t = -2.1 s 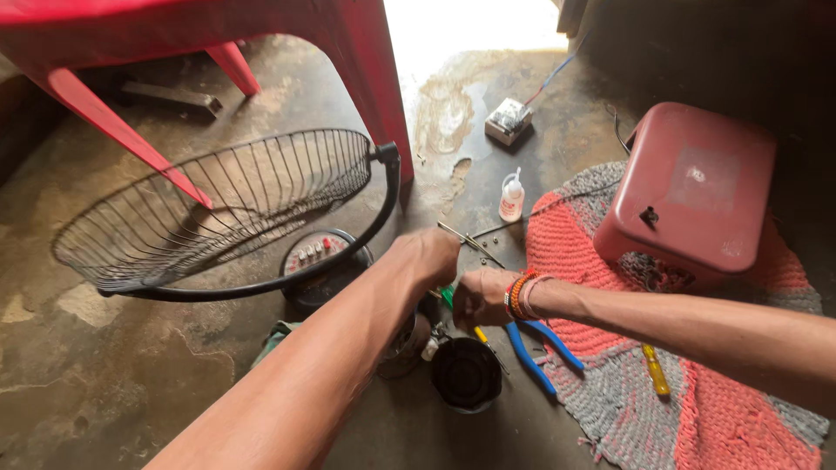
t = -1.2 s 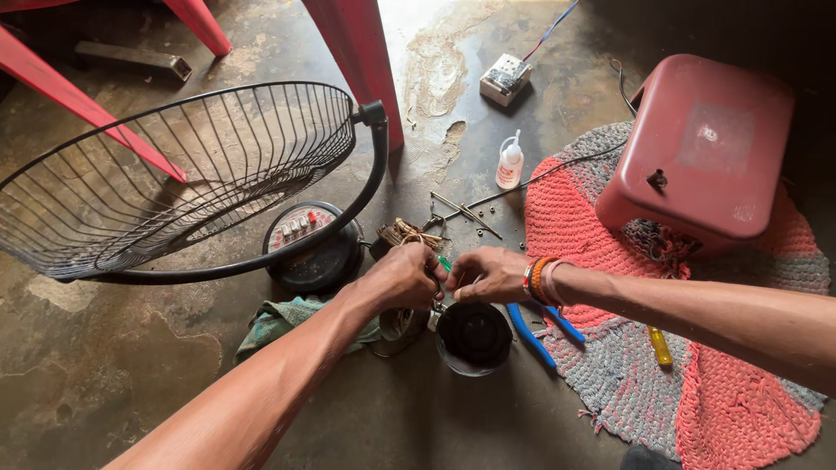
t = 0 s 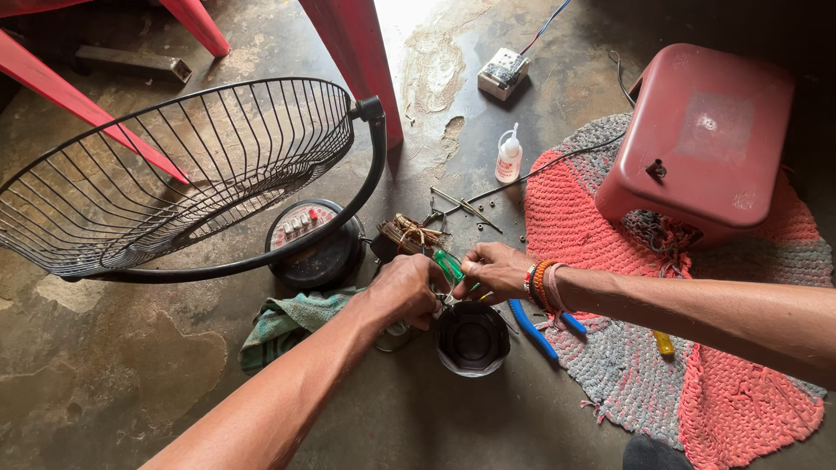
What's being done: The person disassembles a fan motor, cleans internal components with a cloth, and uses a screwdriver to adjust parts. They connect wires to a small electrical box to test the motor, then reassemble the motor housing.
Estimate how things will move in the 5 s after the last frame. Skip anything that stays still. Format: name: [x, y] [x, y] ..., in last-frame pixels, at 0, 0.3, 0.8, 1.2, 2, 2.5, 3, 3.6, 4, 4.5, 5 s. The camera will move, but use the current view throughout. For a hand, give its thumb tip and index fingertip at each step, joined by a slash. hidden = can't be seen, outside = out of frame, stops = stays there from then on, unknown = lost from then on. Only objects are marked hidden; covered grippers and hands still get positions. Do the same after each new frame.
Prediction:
silver metal motor end cap: [395, 333] [395, 333] [397, 333] [408, 319] [406, 314] [405, 312] [406, 301] [409, 296] [414, 290] stops
white capacitor with wires: [441, 303] [446, 300] [451, 292] [459, 282] [462, 282] [462, 286] [461, 285] [460, 286] [464, 290] [458, 280] [458, 287]
left hand: [430, 312]/[443, 294] [430, 309]/[435, 296] [425, 308]/[423, 302] [420, 296]/[422, 291] [431, 322]/[427, 315] [397, 318]/[398, 317] [386, 293]/[395, 304] [388, 291]/[394, 300] [395, 286]/[395, 293] stops
right hand: [463, 264]/[465, 272] [478, 259]/[475, 270] [494, 231]/[492, 239] [496, 224]/[493, 232] [499, 225]/[493, 233] [498, 230]/[496, 236] [500, 231]/[497, 237] [504, 240]/[499, 243] [481, 231]/[480, 250] [453, 284]/[447, 271] [464, 277]/[460, 269]

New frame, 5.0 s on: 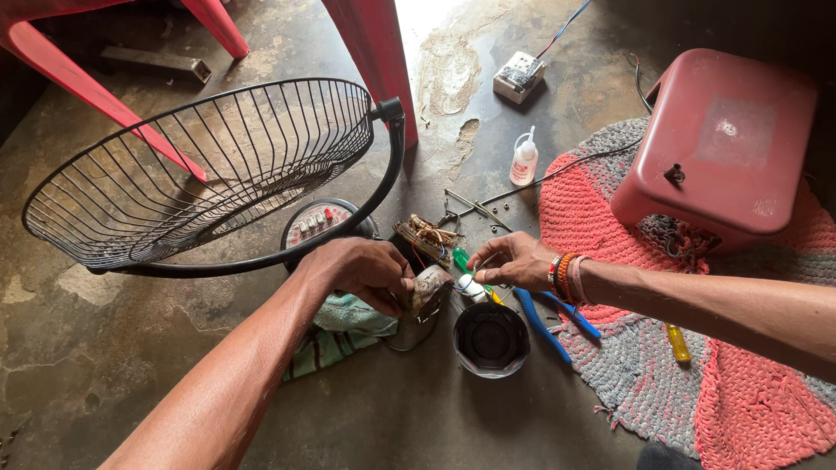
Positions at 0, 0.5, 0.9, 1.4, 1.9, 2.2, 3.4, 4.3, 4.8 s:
silver metal motor end cap: [430, 291] [434, 290] [444, 291] [447, 276] [459, 252] [457, 241] [460, 214] [469, 200] [467, 199]
fan motor body with copper windings: [423, 243] [423, 243] [423, 243] [423, 243] hidden hidden [420, 231] [433, 217] [435, 214]
black plastic motor cover: [491, 339] [491, 339] [491, 339] [491, 339] [491, 339] [491, 339] [485, 275] [463, 270] [457, 280]
white capacitor with wires: [470, 289] [472, 289] [478, 290] [474, 297] hidden hidden [466, 273] stops
left hand: [412, 289]/[411, 297] [418, 286]/[416, 292] [424, 281]/[427, 290] [420, 268]/[434, 272] [434, 241]/[444, 249] [435, 238]/[443, 248] [445, 257]/[399, 232] [459, 237]/[445, 214] [448, 219]/[459, 202]
right hand: [477, 279]/[473, 270] [481, 277]/[476, 270] [492, 274]/[481, 269] [484, 273]/[480, 269] [498, 199]/[490, 201] [451, 280]/[462, 200] [458, 200]/[451, 200] [472, 178]/[468, 191] [469, 173]/[472, 197]

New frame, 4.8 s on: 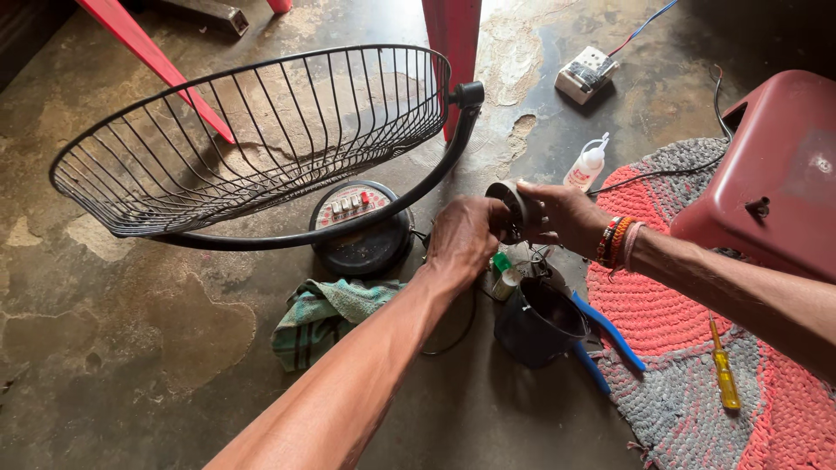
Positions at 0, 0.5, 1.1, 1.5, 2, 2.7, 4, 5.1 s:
silver metal motor end cap: [515, 209] [497, 204] [491, 208] [495, 205] [494, 207] [472, 239] [463, 267] [508, 245]
fan motor body with copper windings: [494, 228] [482, 238] [481, 240] [483, 243] [476, 248] [447, 263] [433, 265] [490, 249]
black plastic motor cover: [538, 322] [540, 321] [540, 316] [544, 314] [540, 313] [529, 325] [529, 341] [529, 341]
left hand: [495, 229]/[510, 212] [479, 225]/[493, 217] [491, 237]/[488, 223] [490, 238]/[494, 227] [478, 248]/[488, 227] [474, 301]/[440, 242] [438, 288]/[437, 251] [512, 230]/[498, 234]
right hand: [523, 181]/[519, 206] [515, 173]/[511, 215] [506, 182]/[501, 208] [509, 179]/[501, 206] [508, 189]/[497, 205] [474, 249]/[483, 205] [444, 301]/[487, 238] [527, 256]/[506, 240]

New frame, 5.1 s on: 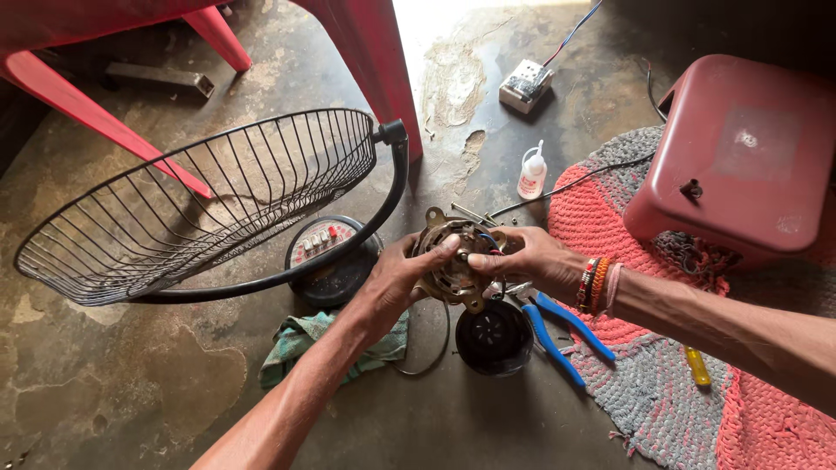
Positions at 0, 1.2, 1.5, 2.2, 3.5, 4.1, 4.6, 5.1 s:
silver metal motor end cap: [460, 256] hidden hidden [439, 265] [459, 268] [461, 267] [443, 285] [448, 297]
fan motor body with copper windings: [441, 262] [435, 262] [432, 268] [421, 277] [436, 283] [435, 282] [417, 298] [426, 309]
black plastic motor cover: [494, 338] [503, 315] [497, 306] [502, 352] stops
left hand: [451, 243]/[452, 247] [439, 231]/[409, 242] [422, 234]/[405, 257] [436, 313]/[417, 240] [454, 317]/[437, 250] [450, 320]/[444, 245] [434, 333]/[420, 266] [444, 338]/[429, 292]
right hand: [476, 264]/[464, 251] [484, 262]/[482, 233] [483, 257]/[480, 243] [439, 301]/[422, 234] [456, 277]/[443, 233] [474, 304]/[439, 240] [481, 264]/[474, 246] [458, 335]/[431, 267]

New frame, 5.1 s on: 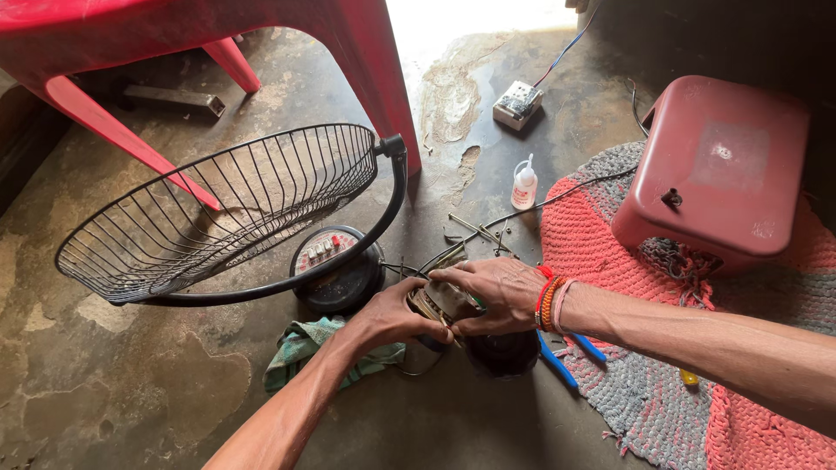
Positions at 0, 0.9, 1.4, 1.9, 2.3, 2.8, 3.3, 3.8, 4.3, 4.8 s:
silver metal motor end cap: [448, 298] [445, 295] [440, 294] [445, 294] [438, 306] [441, 296] [463, 282] [480, 274] [482, 277] [461, 273]
fan motor body with copper windings: [427, 309] [427, 307] [426, 306] [426, 310] [417, 322] [425, 317] [442, 296] [455, 283] [454, 273] [433, 271]
left hand: [444, 337]/[431, 294] [448, 337]/[429, 294] [447, 336]/[429, 293] [445, 333]/[419, 282] [442, 354]/[422, 299] [446, 344]/[413, 301] [463, 339]/[433, 262] [481, 330]/[448, 241] [465, 322]/[455, 231] [476, 311]/[438, 239]
right hand: [458, 333]/[432, 269] [452, 320]/[436, 269] [449, 322]/[439, 283] [466, 314]/[437, 265] [459, 328]/[425, 273] [464, 331]/[426, 266] [472, 320]/[450, 242] [493, 325]/[460, 228] [505, 322]/[484, 225] [479, 312]/[458, 225]

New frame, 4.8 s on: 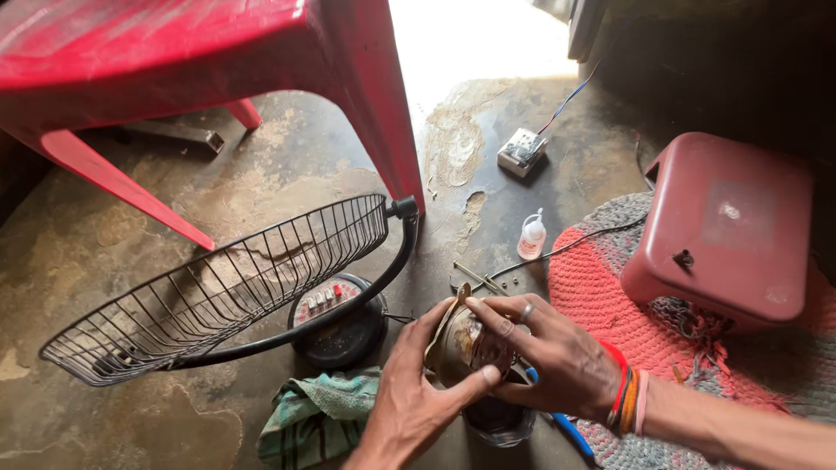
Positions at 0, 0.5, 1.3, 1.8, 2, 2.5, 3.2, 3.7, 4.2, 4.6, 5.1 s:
silver metal motor end cap: [473, 343] [455, 352] [439, 339] [447, 342] [446, 342] [448, 339] [431, 331] [406, 328] [416, 340] stops
fan motor body with copper windings: [443, 341] [427, 328] [426, 332] [429, 333] [428, 334] [429, 334] [428, 354] [413, 355] [420, 366] stops
left hand: [489, 386]/[446, 302] [456, 384]/[418, 309] [403, 319]/[418, 318] [416, 326]/[410, 309] [416, 325]/[408, 308] [425, 329]/[407, 311] [406, 319]/[413, 328] [378, 316]/[401, 332] [392, 326]/[398, 331] [396, 322]/[395, 327] [395, 329]/[398, 331]
right hand: [492, 386]/[472, 298] [481, 355]/[456, 300] [467, 348]/[461, 292] [473, 349]/[459, 298] [474, 352]/[457, 296] [473, 349]/[458, 296] [453, 331]/[453, 295] [423, 315]/[441, 296] [434, 334]/[447, 300] stops

